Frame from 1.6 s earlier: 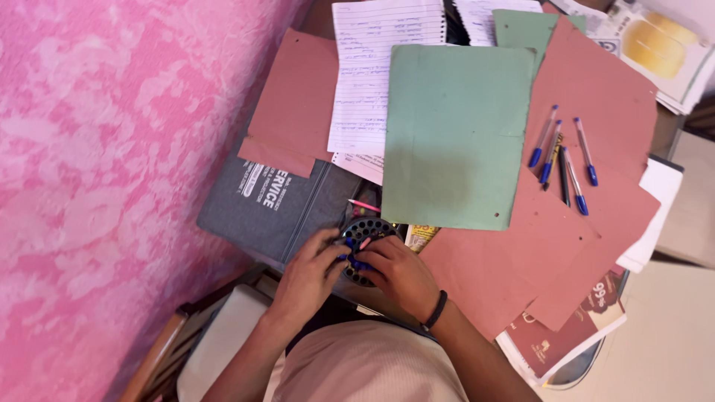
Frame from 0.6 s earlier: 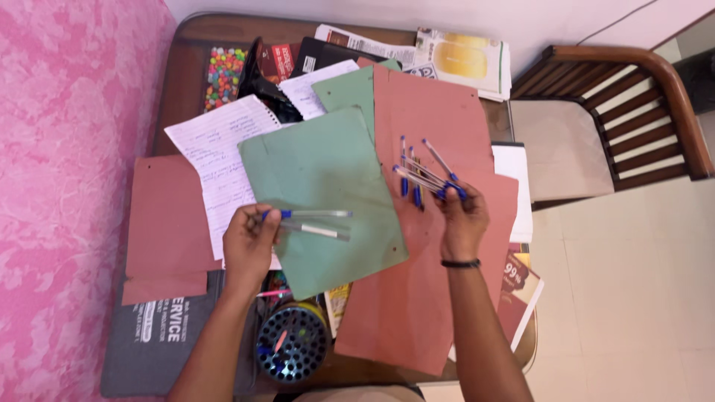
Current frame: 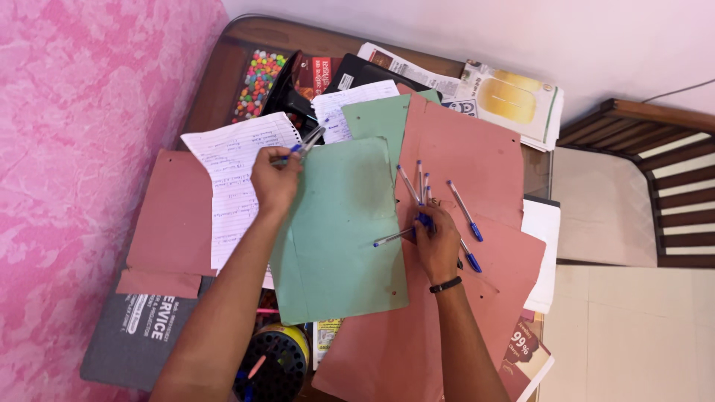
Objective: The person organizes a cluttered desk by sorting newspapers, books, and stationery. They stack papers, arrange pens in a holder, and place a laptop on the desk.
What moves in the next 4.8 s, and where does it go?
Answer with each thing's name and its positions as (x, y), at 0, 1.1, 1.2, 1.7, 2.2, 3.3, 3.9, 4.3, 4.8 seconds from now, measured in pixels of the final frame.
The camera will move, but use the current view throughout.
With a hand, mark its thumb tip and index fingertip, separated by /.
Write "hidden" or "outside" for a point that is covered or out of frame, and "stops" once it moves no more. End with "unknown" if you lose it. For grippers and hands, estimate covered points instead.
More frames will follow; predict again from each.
gray Hi-Tech Service laptop sleeve: (140, 335) (140, 335) (140, 335) (156, 347) (138, 359) (135, 332) (135, 332) (135, 332) (153, 302)
red folder with folded edge: (170, 223) (170, 223) (170, 223) (170, 223) (190, 223) (170, 251) (225, 106) (166, 176) (166, 176)
green folder: (338, 229) (338, 229) (338, 229) (338, 229) (338, 229) (338, 229) (337, 232) (341, 238) (354, 238)
pair of blue-capped pens: (306, 143) (333, 126) (333, 126) (333, 126) (333, 126) (333, 126) hidden hidden hidden
bunch of blue-capped pens: (418, 214) (414, 232) (384, 245) stops
left hand: (295, 155)/(287, 154) (260, 249)/(259, 241) (222, 266)/(220, 259) (156, 296)/(129, 271) (173, 247)/(156, 231) (158, 229)/(156, 218) (216, 96)/(213, 76) (206, 278)/(205, 272) (243, 345)/(244, 336)
right hand: (419, 222)/(423, 207) (396, 244)/(401, 233) (351, 268)/(355, 256) (204, 343)/(214, 313) (207, 340)/(213, 316) (242, 297)/(229, 259) (251, 258)/(254, 230) (253, 272)/(255, 256) (255, 291)/(255, 265)

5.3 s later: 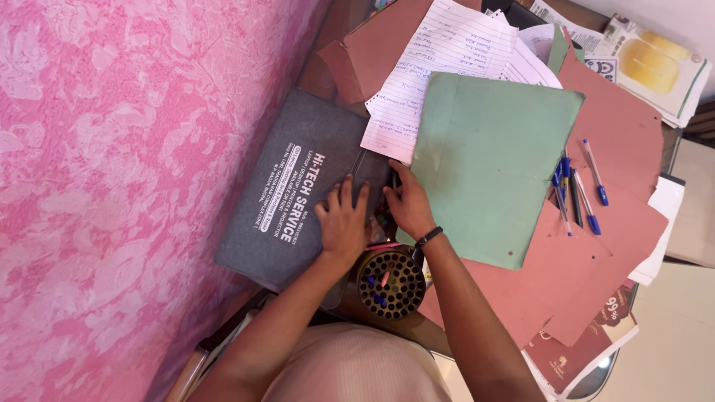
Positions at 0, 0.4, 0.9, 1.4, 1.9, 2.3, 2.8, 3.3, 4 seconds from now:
gray Hi-Tech Service laptop sleeve: (302, 195) (294, 210) (295, 218) (294, 220) (293, 222) (291, 223) (292, 237) stops
green folder: (489, 168) (491, 172) (495, 174) (497, 180) (494, 186) stops
left hand: (373, 224)/(365, 184) (345, 253)/(346, 222) (345, 260)/(346, 233) (346, 261)/(346, 234) (356, 259)/(344, 235) (347, 252)/(347, 250) (330, 254)/(323, 243) (329, 243)/(322, 235) (343, 244)/(336, 242)
right hand: (386, 190)/(393, 161) (394, 193)/(394, 167) (403, 188)/(393, 169) (403, 191)/(401, 181) (400, 192)/(395, 178) (400, 183)/(393, 180) (398, 162)/(384, 160) (409, 164)/(409, 159) (405, 166)/(401, 169)

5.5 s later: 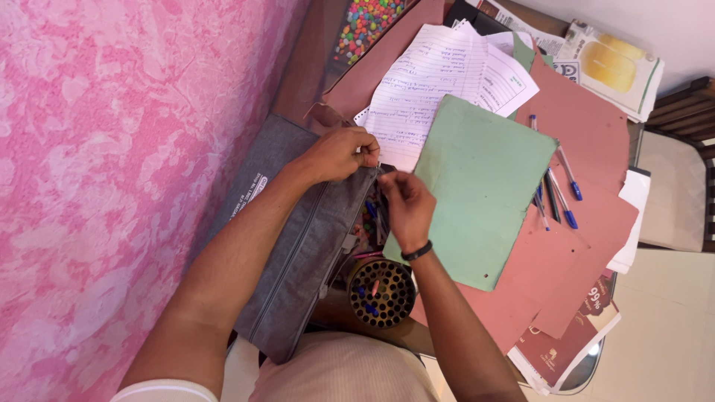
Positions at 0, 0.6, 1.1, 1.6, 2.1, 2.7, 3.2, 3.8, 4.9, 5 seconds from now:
gray Hi-Tech Service laptop sleeve: (290, 234) (291, 241) (290, 241) (288, 245) (283, 233) (256, 253) (257, 249) (259, 245) (284, 226) (287, 221)
left hand: (373, 161)/(371, 156) (369, 170)/(370, 167) (373, 171)/(372, 168) (372, 176)/(364, 172) (352, 138)/(347, 138) (353, 198)/(350, 187) (302, 290)/(300, 285) (304, 250)/(309, 251) (342, 246)/(340, 244) (314, 227)/(321, 225)
right hand: (386, 177)/(386, 176) (392, 179)/(394, 177) (384, 183)/(386, 172) (381, 193)/(384, 180) (334, 286)/(334, 277) (326, 307)/(330, 304) (323, 303)/(328, 301) (311, 349)/(317, 340) (352, 226)/(348, 225) (350, 224)/(350, 219)

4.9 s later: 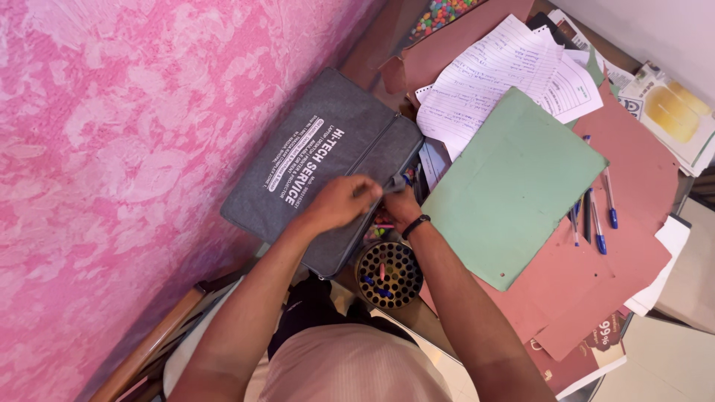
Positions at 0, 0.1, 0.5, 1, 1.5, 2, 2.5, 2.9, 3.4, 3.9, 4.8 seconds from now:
gray Hi-Tech Service laptop sleeve: (322, 170) (321, 171) (319, 171) (312, 170) (308, 169) (308, 165) (304, 162) (279, 176) (273, 257) stops
white VAIO laptop: hidden hidden hidden (380, 167) (376, 174) (356, 200) (367, 210) (433, 236) (461, 257) (296, 185) (299, 152)
left hand: (377, 193)/(373, 194) (356, 168)/(360, 171) (370, 219)/(356, 195) (341, 208)/(337, 176) (334, 218)/(320, 184) (300, 256)/(291, 222) (300, 251)/(296, 225) (303, 248)/(298, 226) (270, 209)/(315, 215) (233, 214)/(214, 201) (251, 173)/(228, 152)
right hand: (380, 189)/(375, 189) (379, 186)/(378, 183) (377, 190)/(375, 185) (358, 181)/(365, 172) (356, 186)/(364, 170) (369, 179)/(377, 168) (393, 206)/(403, 187) (462, 246)/(481, 222) (525, 270)/(525, 225) (352, 183)/(353, 170) (349, 171)/(355, 163)

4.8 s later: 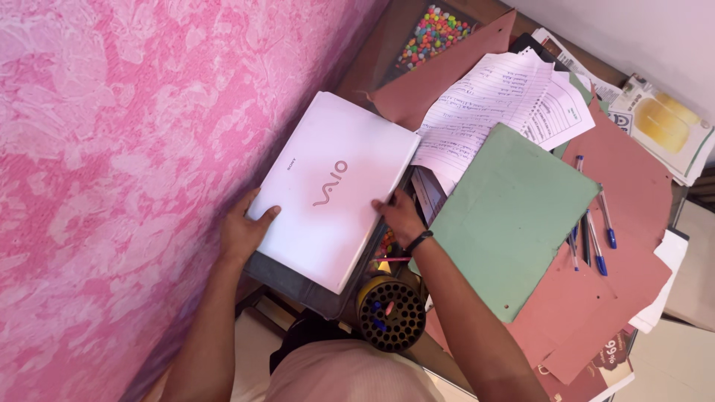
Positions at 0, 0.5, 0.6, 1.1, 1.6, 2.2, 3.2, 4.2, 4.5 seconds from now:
yellow pen holder with black perforated top: (391, 314) (391, 314) (391, 314) (391, 314) (425, 319) (414, 352) outside (526, 378) (526, 378)
white VAIO laptop: (330, 190) (339, 187) (348, 188) (376, 220) (394, 205) (369, 207) (382, 211) stops
pink pen: (389, 309) (389, 309) (389, 309) (389, 309) (389, 309) (389, 309) (389, 309) (558, 365) (634, 367)
blue-capped ballpoint pen: (380, 326) (380, 326) (380, 326) (380, 326) (380, 326) (380, 326) (380, 326) (499, 361) (570, 400)
left hand: (281, 207)/(258, 186) (281, 208)/(268, 190) (301, 223)/(292, 202) (463, 323)/(464, 292) (415, 340)/(387, 314) (399, 363)/(386, 322) outside/(554, 384) (536, 372)/(529, 358) outside/(590, 395)
right hand: (373, 200)/(378, 191) (380, 215)/(382, 207) (388, 217)/(385, 206) (469, 245)/(462, 214) (472, 267)/(467, 238) (468, 283)/(460, 278) outside/(650, 398) (614, 401)/(620, 394) (661, 397)/(647, 382)

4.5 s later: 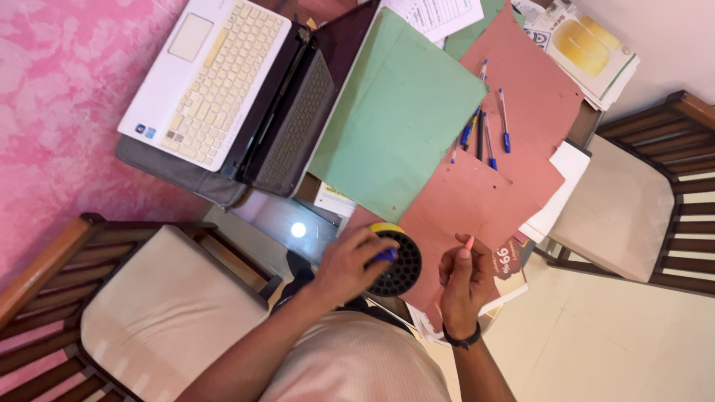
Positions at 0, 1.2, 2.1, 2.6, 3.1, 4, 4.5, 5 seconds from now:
yellow pen holder with black perforated top: (393, 261) (393, 261) (393, 261) (393, 261) (388, 238) (327, 214) (287, 178) (287, 178)
pink pen: (468, 243) (242, 94) (274, 71) (274, 71) (274, 71) (274, 71) (274, 71) hidden
blue-capped ballpoint pen: (384, 256) (182, 105) (257, 78) (257, 78) (257, 78) (257, 78) (257, 78) hidden
left hand: (389, 262)/(393, 243) (206, 117)/(209, 109) (184, 108)/(185, 104) (315, 240)/(316, 229) (424, 279)/(412, 218) (346, 236)/(323, 224) (452, 260)/(449, 254) (565, 244)/(543, 223)
right hand: (463, 251)/(458, 241) (200, 108)/(222, 85) (320, 164)/(324, 160) (422, 223)/(425, 217) (501, 282)/(501, 276) (455, 282)/(454, 276) (522, 267)/(520, 260) (591, 205)/(577, 197)

